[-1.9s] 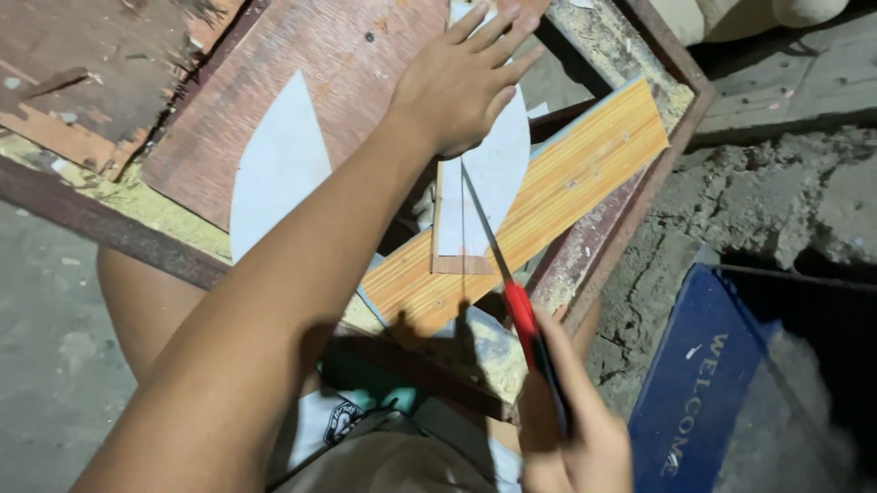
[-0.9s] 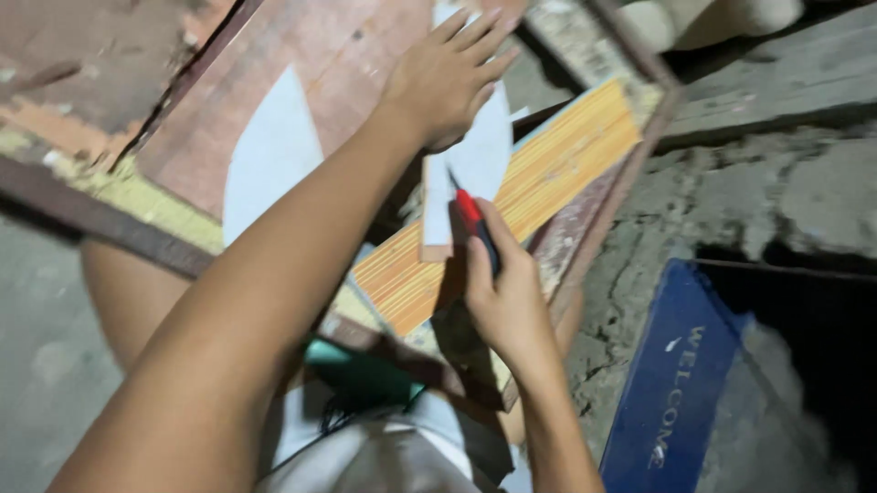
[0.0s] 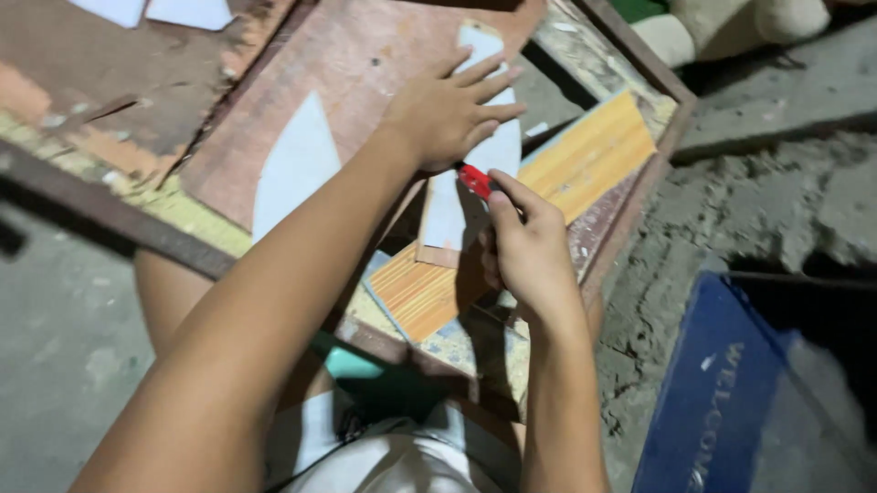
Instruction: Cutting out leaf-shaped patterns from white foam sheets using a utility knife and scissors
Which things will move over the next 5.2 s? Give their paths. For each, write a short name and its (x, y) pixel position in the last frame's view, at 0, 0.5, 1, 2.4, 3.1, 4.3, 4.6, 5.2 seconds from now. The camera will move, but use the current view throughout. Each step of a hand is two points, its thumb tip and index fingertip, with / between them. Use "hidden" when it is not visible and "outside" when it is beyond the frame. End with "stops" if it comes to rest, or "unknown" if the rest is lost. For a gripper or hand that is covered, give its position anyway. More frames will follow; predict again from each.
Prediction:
red and black hand saw: (476, 181) (516, 253) (508, 271) (505, 274) (475, 196) (485, 192) (504, 196) (494, 186)
white-faced board with curved leaf outline: (482, 153) (487, 158) (486, 158) (483, 164) (490, 154) (504, 140) stops
right hand: (495, 198)/(485, 172) (539, 306)/(545, 250) (523, 323)/(531, 271) (509, 320)/(520, 270) (480, 229)/(483, 195) (508, 204)/(494, 177) (558, 164)/(503, 170) (502, 215)/(504, 180)

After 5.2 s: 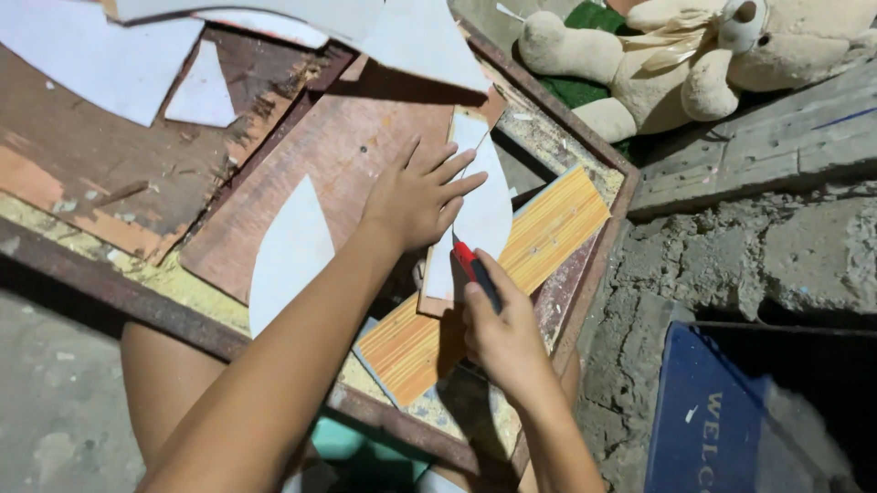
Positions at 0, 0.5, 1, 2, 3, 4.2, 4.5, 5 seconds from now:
red and black hand saw: (467, 259) (443, 259) (453, 266) (476, 266) (451, 262) (457, 299) (457, 294) (459, 291)
white-faced board with curved leaf outline: (473, 212) (470, 210) (474, 219) (483, 212) (462, 209) (454, 207) (456, 214) (461, 206)
left hand: (464, 200)/(486, 177) (465, 189)/(476, 151) (464, 193)/(483, 162) (434, 382)/(426, 277) (451, 186)/(460, 148) (446, 179)/(462, 143) (451, 180)/(461, 139) (448, 185)/(464, 148)
right hand: (476, 285)/(476, 252) (439, 291)/(448, 258) (452, 303)/(460, 268) (476, 287)/(479, 256) (455, 288)/(459, 257) (464, 345)/(475, 300) (463, 333)/(472, 290) (457, 339)/(475, 293)

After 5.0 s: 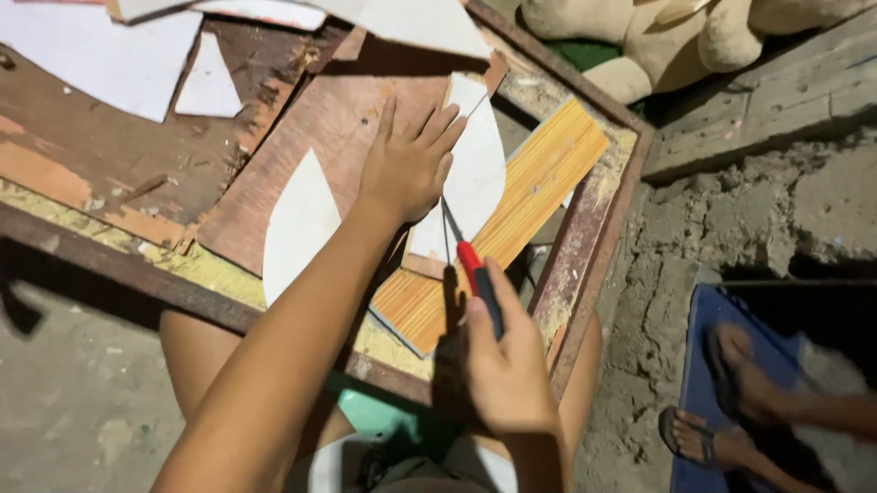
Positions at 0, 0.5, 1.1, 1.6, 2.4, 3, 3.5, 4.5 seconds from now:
red and black hand saw: (469, 259) (445, 213) (453, 226) (501, 353) (447, 225) (469, 264) (456, 251) (456, 224)
left hand: (450, 157)/(463, 119) (451, 160)/(461, 121) (447, 157)/(461, 121) (452, 158)/(463, 120) (448, 166)/(457, 123) (447, 170)/(466, 140) (451, 175)/(464, 140) (443, 177)/(459, 142)
right hand: (470, 304)/(485, 260) (448, 240)/(456, 211) (463, 255)/(468, 224) (519, 410)/(514, 347) (448, 244)/(457, 213) (471, 301)/(478, 260) (457, 278)/(461, 245) (460, 246)/(462, 218)

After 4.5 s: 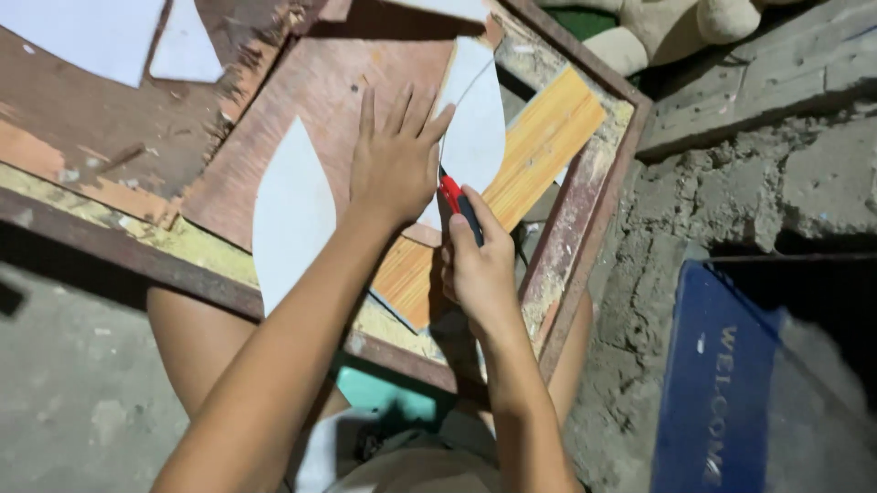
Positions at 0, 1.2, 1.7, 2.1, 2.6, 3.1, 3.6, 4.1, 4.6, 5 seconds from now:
red and black hand saw: (452, 193) (467, 206) (472, 210) (468, 203) (450, 210) (476, 239) (457, 211) (465, 244) (452, 211) (454, 209)
white-faced board with curved leaf outline: (466, 137) (474, 145) (462, 150) (462, 141) (452, 166) (464, 169) (463, 157) stops
left hand: (438, 145)/(455, 108) (446, 219)/(442, 140) (448, 228)/(432, 147) (443, 219)/(431, 140) (485, 129)/(495, 109) (491, 115)/(502, 99) (482, 121)/(499, 97) (487, 120)/(501, 98) (487, 114)/(503, 92) (490, 114)/(504, 94)
right hand: (455, 216)/(458, 187) (474, 222)/(476, 196) (499, 223)/(488, 194) (485, 230)/(475, 200) (460, 241)/(457, 206) (488, 277)/(487, 229) (463, 246)/(459, 203) (480, 291)/(474, 235) (459, 251)/(457, 204) (460, 243)/(459, 198)

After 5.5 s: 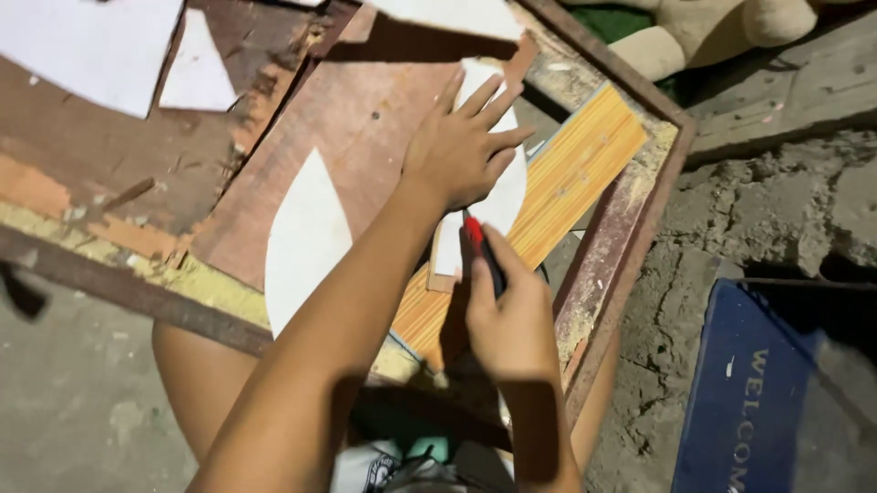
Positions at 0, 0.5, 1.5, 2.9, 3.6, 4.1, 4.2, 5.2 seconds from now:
red and black hand saw: (474, 233) (487, 240) (527, 340) (474, 225) (471, 243) (506, 323) (508, 341) (498, 331)
left hand: (517, 155)/(532, 133) (507, 146)/(517, 105) (501, 141)/(518, 96) (486, 158)/(501, 119) (497, 160)/(516, 134) stops
right hand: (481, 268)/(478, 229) (493, 277)/(495, 237) (542, 400)/(544, 337) (467, 250)/(477, 210) (471, 278)/(477, 229) (520, 387)/(517, 325) (525, 398)/(522, 336) (504, 374)/(501, 314)

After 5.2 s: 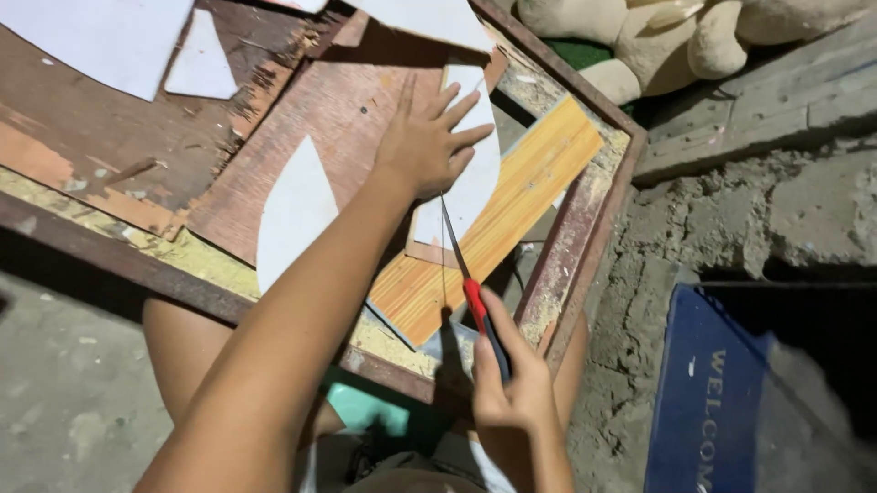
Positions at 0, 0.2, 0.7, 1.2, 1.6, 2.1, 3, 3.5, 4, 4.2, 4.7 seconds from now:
red and black hand saw: (474, 296) (449, 218) (457, 204) (481, 285) (465, 218) (589, 295) (578, 284) (508, 271) (460, 234) (486, 251) (453, 214)
white-faced board with curved leaf outline: (463, 178) (464, 172) (470, 165) (470, 173) (471, 170) (559, 223) (560, 213) (530, 211) (483, 182) (513, 175) (469, 151)
yellow wood-grain plank: (491, 222) (491, 222) (491, 222) (491, 222) (491, 222) (498, 216) (493, 248) (547, 244) stops
left hand: (479, 152)/(494, 126) (480, 152)/(495, 128) (486, 149)/(501, 131) (484, 152)/(498, 136) (478, 137)/(489, 98) (460, 263)/(437, 212) (458, 323)/(432, 239) (456, 195)/(463, 160) (443, 242)/(422, 206) (454, 245)/(445, 230) (421, 220)/(404, 213)
right hand: (479, 332)/(477, 282) (454, 248)/(455, 213) (461, 231)/(462, 201) (491, 332)/(494, 286) (473, 235)/(471, 208) (622, 342)/(615, 292) (596, 334)/(605, 285) (496, 308)/(512, 278) (456, 261)/(468, 234) (474, 270)/(490, 238) (454, 237)/(458, 215)

